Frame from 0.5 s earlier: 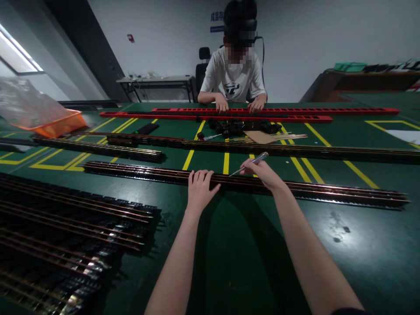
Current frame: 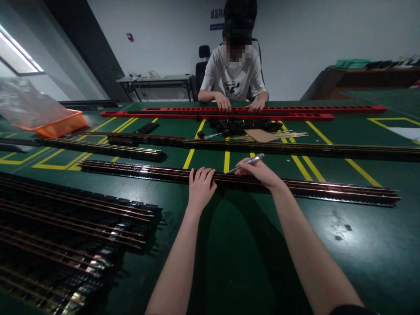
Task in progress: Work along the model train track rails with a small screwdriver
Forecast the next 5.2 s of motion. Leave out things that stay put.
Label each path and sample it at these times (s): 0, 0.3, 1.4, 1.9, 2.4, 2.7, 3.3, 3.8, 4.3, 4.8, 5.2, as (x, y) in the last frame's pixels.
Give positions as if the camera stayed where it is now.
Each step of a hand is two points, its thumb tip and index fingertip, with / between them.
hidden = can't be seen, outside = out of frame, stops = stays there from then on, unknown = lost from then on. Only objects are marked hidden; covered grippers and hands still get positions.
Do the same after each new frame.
long black model train track: (227, 180) (225, 180) (226, 179) (223, 180) (222, 179) (222, 179) (221, 180) (216, 179) (213, 178) stops
right hand: (238, 165)/(237, 167) (240, 164)/(239, 167) (247, 162)/(246, 166) (244, 163)/(243, 166) stops

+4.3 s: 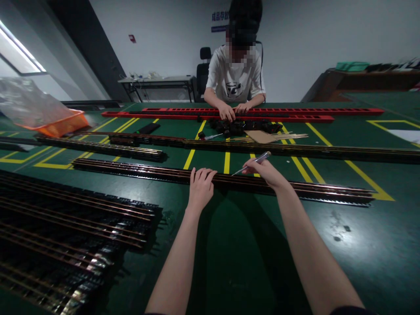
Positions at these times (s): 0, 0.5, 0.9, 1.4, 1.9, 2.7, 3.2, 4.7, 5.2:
long black model train track: (213, 179) (213, 178) (213, 179) (213, 179) (212, 178) (206, 178) (204, 178) (200, 178) (192, 177)
left hand: (209, 181)/(216, 173) (209, 181)/(217, 173) (219, 183)/(216, 173) (220, 183)/(215, 173) (218, 183)/(215, 173) (214, 181)/(217, 173) (212, 181)/(217, 173) (221, 184)/(215, 173) (225, 184)/(215, 174)

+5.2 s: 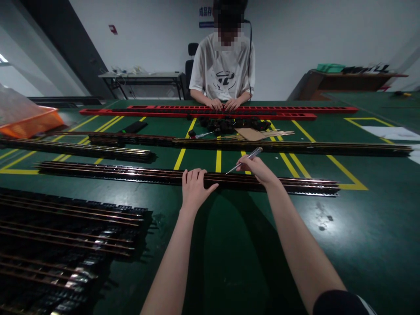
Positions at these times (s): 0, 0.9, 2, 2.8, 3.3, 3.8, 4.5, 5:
small silver screwdriver: (245, 161) (247, 162) (253, 162) stops
long black model train track: (182, 178) (178, 177) (179, 177) (180, 177) (179, 177) (176, 177) stops
left hand: (217, 183)/(206, 173) (212, 181)/(211, 171) (222, 183)/(217, 170) (223, 181)/(219, 172) stops
right hand: (238, 160)/(238, 164) (241, 160)/(240, 164) (246, 161)/(247, 164) (246, 160)/(248, 164) (246, 160)/(247, 165) stops

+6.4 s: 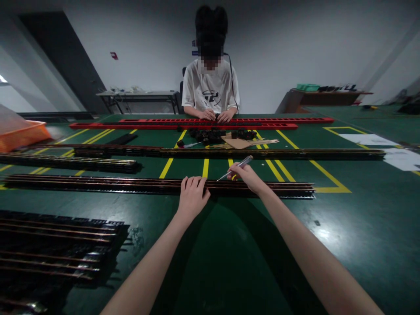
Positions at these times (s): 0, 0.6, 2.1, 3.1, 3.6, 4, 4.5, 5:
small silver screwdriver: (236, 169) (238, 168) (239, 167) (240, 167) (243, 166) (245, 166) (245, 166) (240, 167)
long black model train track: (156, 186) (153, 185) (149, 185) (143, 184) (142, 184) (143, 184) (142, 184) (135, 184)
right hand: (229, 167)/(229, 172) (230, 166)/(231, 171) (232, 166)/(233, 171) (233, 166)/(232, 171) (236, 166)/(237, 170) (238, 164)/(239, 169) (238, 163)/(240, 169) (233, 167)/(232, 171)

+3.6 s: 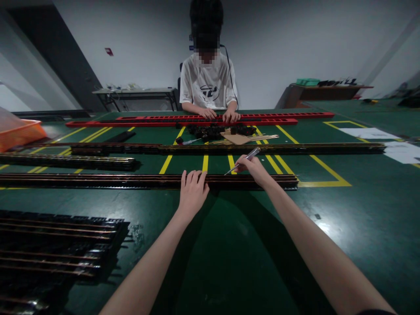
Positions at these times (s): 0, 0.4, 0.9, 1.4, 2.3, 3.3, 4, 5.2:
long black model train track: (142, 181) (142, 181) (141, 181) (134, 181) (133, 181) (133, 181) (132, 181) (125, 180)
left hand: (205, 183)/(206, 173) (205, 183)/(206, 173) (205, 183)/(206, 173) (199, 184)/(206, 173) (196, 185)/(206, 173) (208, 184)/(207, 173) (207, 183)/(206, 173) (199, 184)/(206, 173)

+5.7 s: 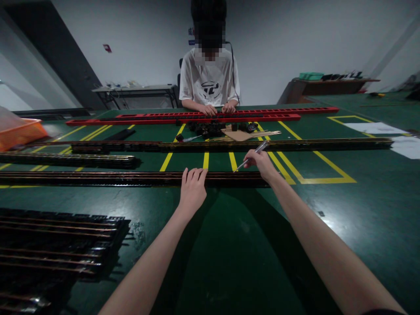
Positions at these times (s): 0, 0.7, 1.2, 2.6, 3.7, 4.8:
long black model train track: (123, 179) (119, 179) (118, 179) (108, 179) (106, 179) (96, 178)
left hand: (199, 181)/(207, 171) (204, 182)/(209, 170) (208, 181)/(210, 170) (198, 183)/(208, 172) (209, 181)/(208, 171) (199, 182)/(208, 170)

